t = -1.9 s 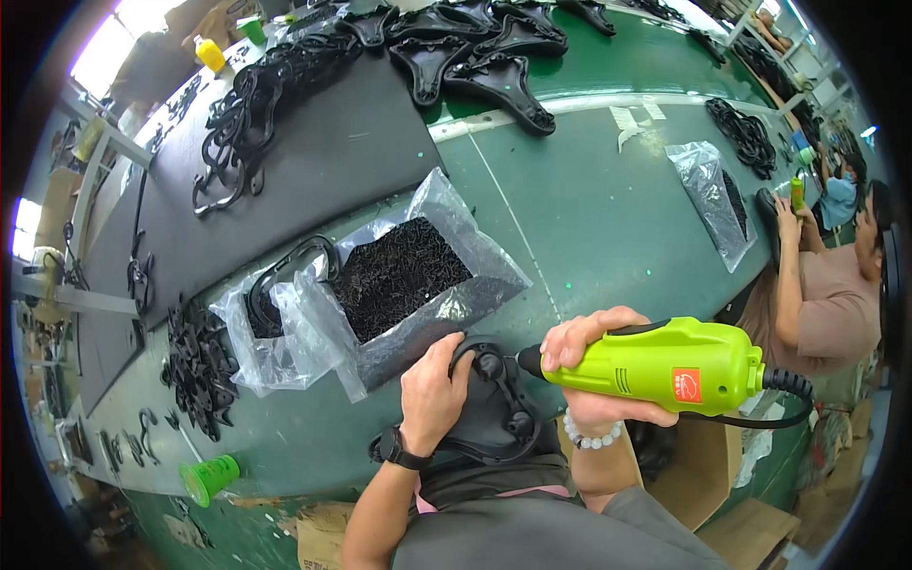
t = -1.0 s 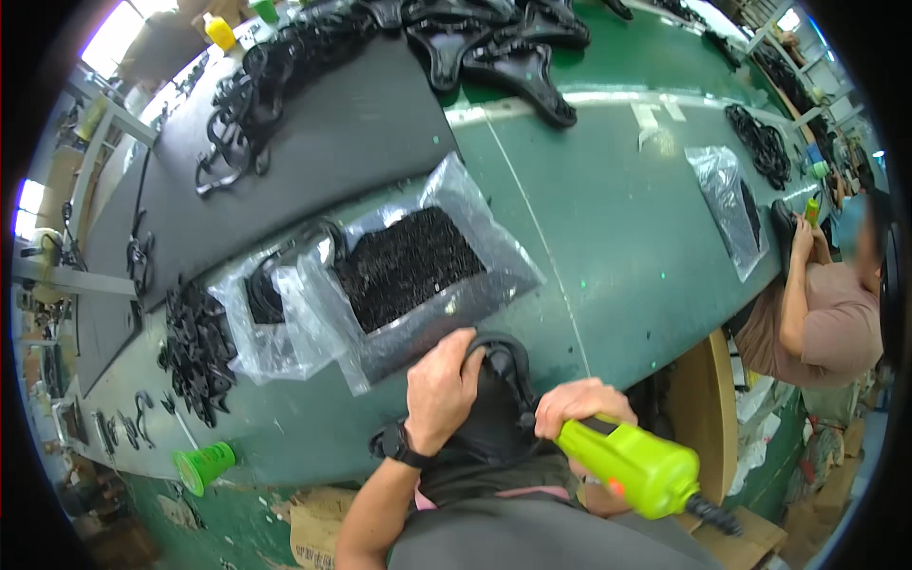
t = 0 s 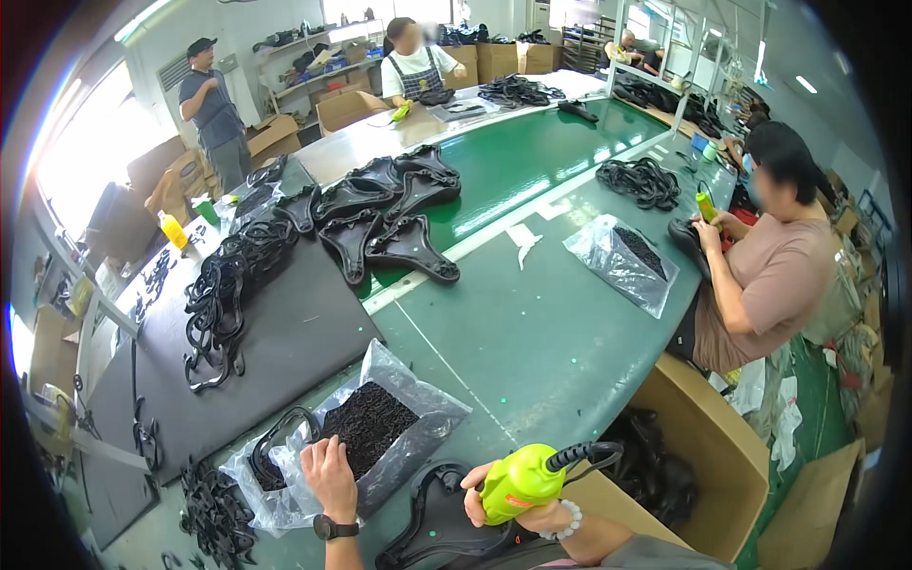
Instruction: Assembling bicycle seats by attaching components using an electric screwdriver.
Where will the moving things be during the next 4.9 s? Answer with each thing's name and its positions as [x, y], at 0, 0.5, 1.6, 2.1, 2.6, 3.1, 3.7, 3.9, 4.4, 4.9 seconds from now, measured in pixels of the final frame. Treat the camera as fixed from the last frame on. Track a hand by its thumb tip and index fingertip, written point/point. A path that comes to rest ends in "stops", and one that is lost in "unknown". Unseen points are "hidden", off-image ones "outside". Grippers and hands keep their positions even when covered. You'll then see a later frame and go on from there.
lime green electric screwdriver: [519, 484] [508, 486] [527, 460] [550, 395] [512, 378] [493, 382] [510, 399] [516, 404] [533, 463] [541, 480]
black bicycle saddle: [439, 524] [439, 524] hidden [458, 513] [456, 513] [454, 512] [442, 525] [442, 525] [458, 534] [452, 531]
left hand: [344, 446]/[339, 442] [366, 457]/[361, 446] [426, 475]/[411, 455] [442, 475]/[430, 461] [445, 480]/[433, 467] [446, 479]/[435, 467] [356, 435]/[346, 430] [357, 433]/[350, 436] [466, 487]/[460, 476] [472, 493]/[464, 483]
right hand: [533, 510]/[461, 479] [503, 507]/[452, 469] [557, 499]/[488, 437] [609, 413]/[516, 373] [561, 377]/[480, 370] [538, 382]/[457, 381] [559, 383]/[477, 386] [563, 389]/[484, 394] [575, 497]/[487, 443] [574, 515]/[493, 457]

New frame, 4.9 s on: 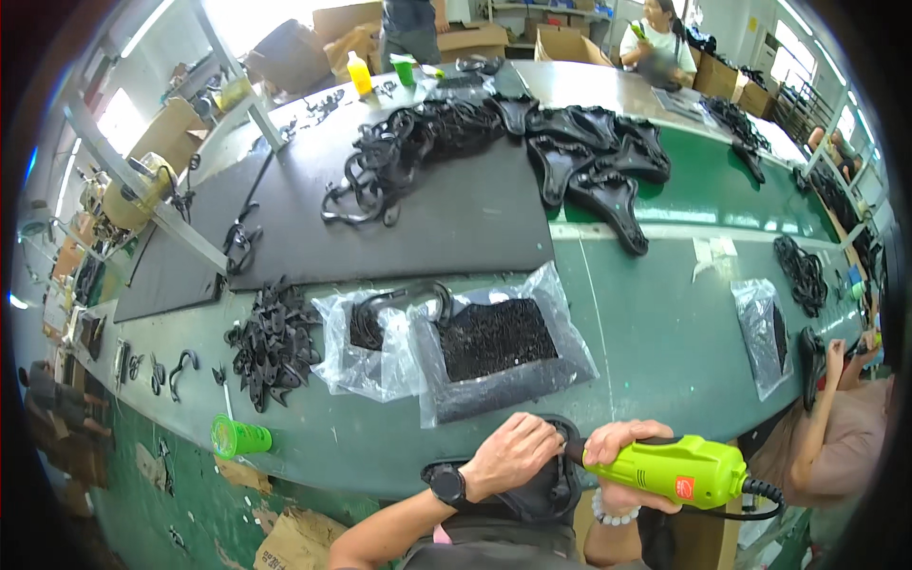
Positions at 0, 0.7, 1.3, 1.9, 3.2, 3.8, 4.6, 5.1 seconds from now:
lime green electric screwdriver: [664, 470] [632, 424] [603, 447] [644, 458] [671, 475] [681, 506] [667, 518] [697, 494]
black bicycle saddle: [527, 480] [522, 474] [517, 475] [517, 459] [512, 465] [516, 450] stops
left hand: [556, 452]/[556, 439] [527, 440]/[521, 407] [525, 439]/[521, 409] [521, 430]/[509, 400] [544, 462]/[551, 433] [555, 500]/[535, 492] [557, 497]/[530, 497] [547, 492]/[525, 473]
right hand: [668, 516]/[637, 428] [655, 484]/[595, 385] [548, 450]/[548, 410] [631, 494]/[584, 423] [688, 533]/[656, 428] [692, 554]/[675, 474] [678, 557]/[666, 484] [724, 528]/[698, 451]

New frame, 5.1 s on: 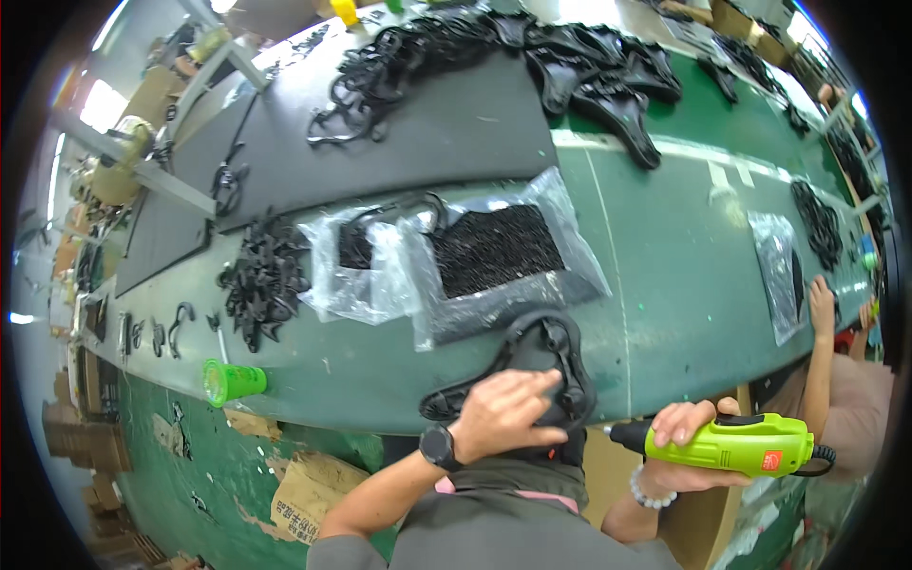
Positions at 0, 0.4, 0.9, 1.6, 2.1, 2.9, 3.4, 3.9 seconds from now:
lime green electric screwdriver: [724, 445] [704, 400] [699, 422] [694, 461] [687, 452] [693, 468] [653, 452] [634, 450]
left hand: [559, 429]/[536, 405] [477, 252]/[464, 252] [513, 300]/[492, 304] [527, 344]/[519, 340] [561, 414]/[558, 402] [559, 454]/[563, 398] [554, 437]/[554, 394] [558, 431]/[562, 396]
right hand: [748, 489]/[728, 393] [747, 431]/[702, 356] [726, 468]/[693, 368] [694, 528]/[682, 414] [698, 521]/[678, 403] [691, 534]/[677, 418] [637, 508]/[615, 412] [613, 437]/[611, 404]

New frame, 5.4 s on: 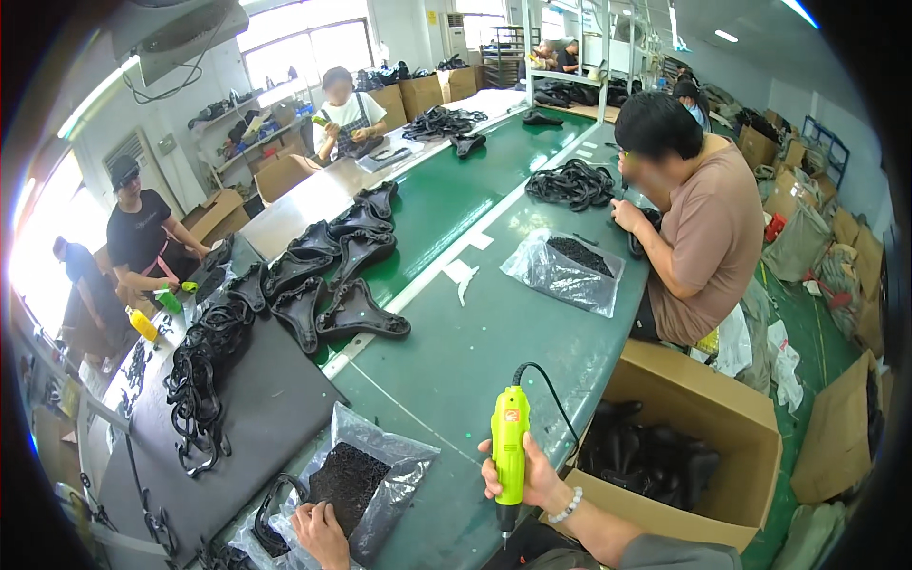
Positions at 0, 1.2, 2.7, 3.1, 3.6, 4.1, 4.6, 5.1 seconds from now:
lime green electric screwdriver: [509, 449] [531, 466] [515, 425] [525, 427] [550, 423] [552, 427] [556, 429] [552, 416]
black bicycle saddle: [356, 313] [356, 313] [356, 313] [356, 313] [356, 313] [356, 313] [383, 335] [444, 425]
left hand: [329, 510]/[325, 509] [428, 516]/[444, 509] [425, 527]/[422, 526] [428, 528]/[424, 526] [446, 521]/[443, 522] [434, 404]/[407, 380] [435, 346]/[408, 353] [427, 489]/[415, 472]
right hand: [531, 430]/[482, 449] [546, 510]/[467, 462] [523, 413]/[493, 427] [536, 413]/[504, 430] [562, 408]/[521, 426] [567, 409]/[531, 428] [569, 409]/[533, 424] [562, 401]/[536, 414]

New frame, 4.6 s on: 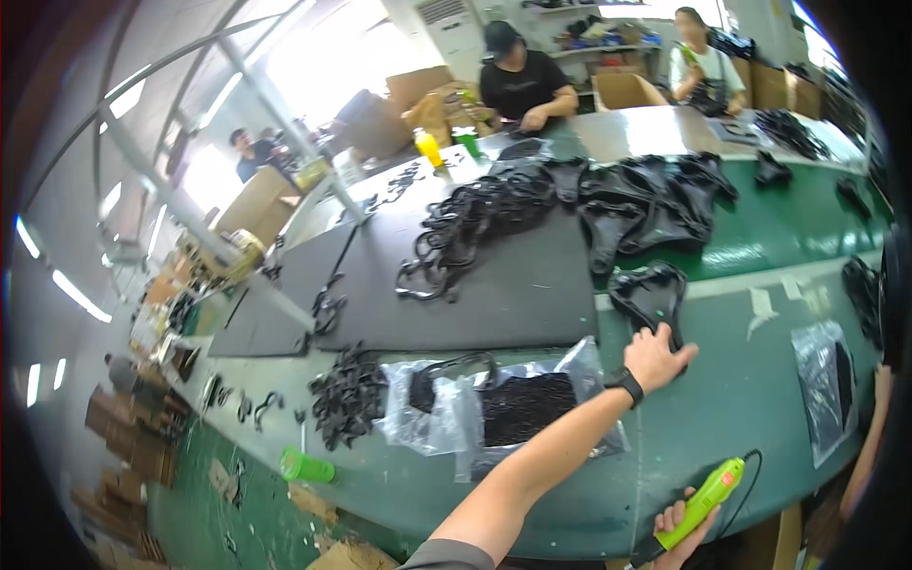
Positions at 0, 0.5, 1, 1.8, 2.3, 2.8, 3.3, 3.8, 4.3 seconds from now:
lime green electric screwdriver: [697, 507] [706, 494] [708, 501] [698, 498] [699, 500] [699, 500] [699, 500] outside [602, 552]
black bicycle saddle: [653, 302] [642, 433] [525, 525] stops
curved black plastic saddle bumper: [450, 363] [450, 363] [450, 363] [551, 518] [564, 517] [580, 522] [576, 519] [580, 520] [587, 519]
left hand: [687, 348]/[660, 334] [576, 470]/[582, 449] [431, 417]/[422, 410] outside outside outside outside/[578, 543] stops
right hand: [720, 502]/[689, 487] [724, 490]/[699, 480] [730, 493]/[704, 479] [724, 494]/[692, 479] [724, 495]/[693, 481] [724, 497]/[694, 481] [724, 496]/[694, 481] outside/[653, 537] outside/[580, 518]

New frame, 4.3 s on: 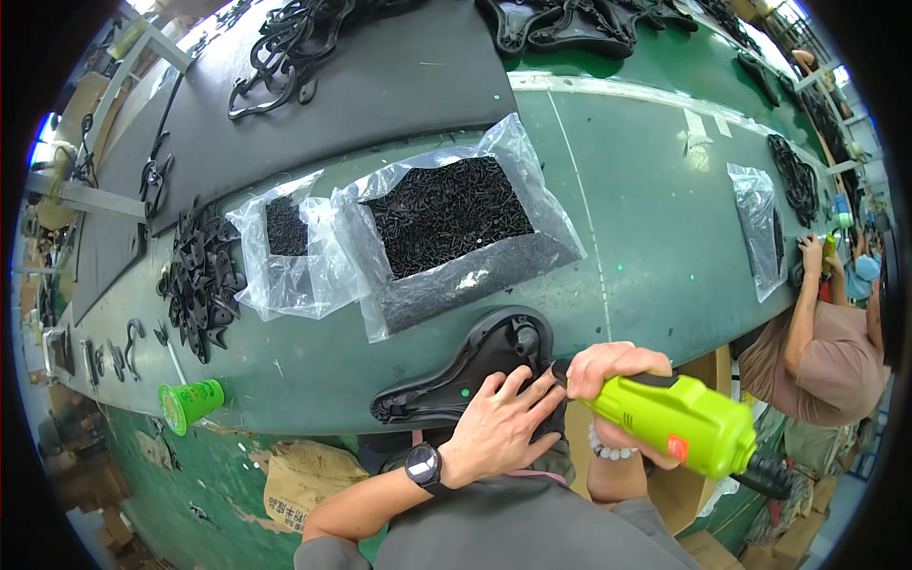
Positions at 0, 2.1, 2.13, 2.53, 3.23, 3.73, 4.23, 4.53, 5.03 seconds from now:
lime green electric screwdriver: [663, 413] [708, 445] [707, 445] [691, 403] [684, 411] [688, 403] [699, 399] [704, 281] [655, 202]
black bicycle saddle: [479, 379] [491, 370] [491, 370] [490, 362] [487, 362] [488, 365] [488, 364] [491, 367] [495, 367]
left hand: [550, 437]/[557, 388] [530, 373]/[538, 363] [530, 374]/[538, 364] [518, 368]/[517, 358] [521, 367]/[522, 357] [534, 375]/[539, 364] [529, 376]/[536, 361] [502, 307]/[490, 277] [499, 308]/[492, 284]
right hand: [638, 459]/[614, 369] [664, 493]/[681, 392] [656, 494]/[679, 397] [700, 479]/[668, 349] [685, 488]/[632, 342] [700, 481]/[660, 348] [717, 468]/[672, 347] [745, 341]/[678, 231] [711, 224]/[621, 181]

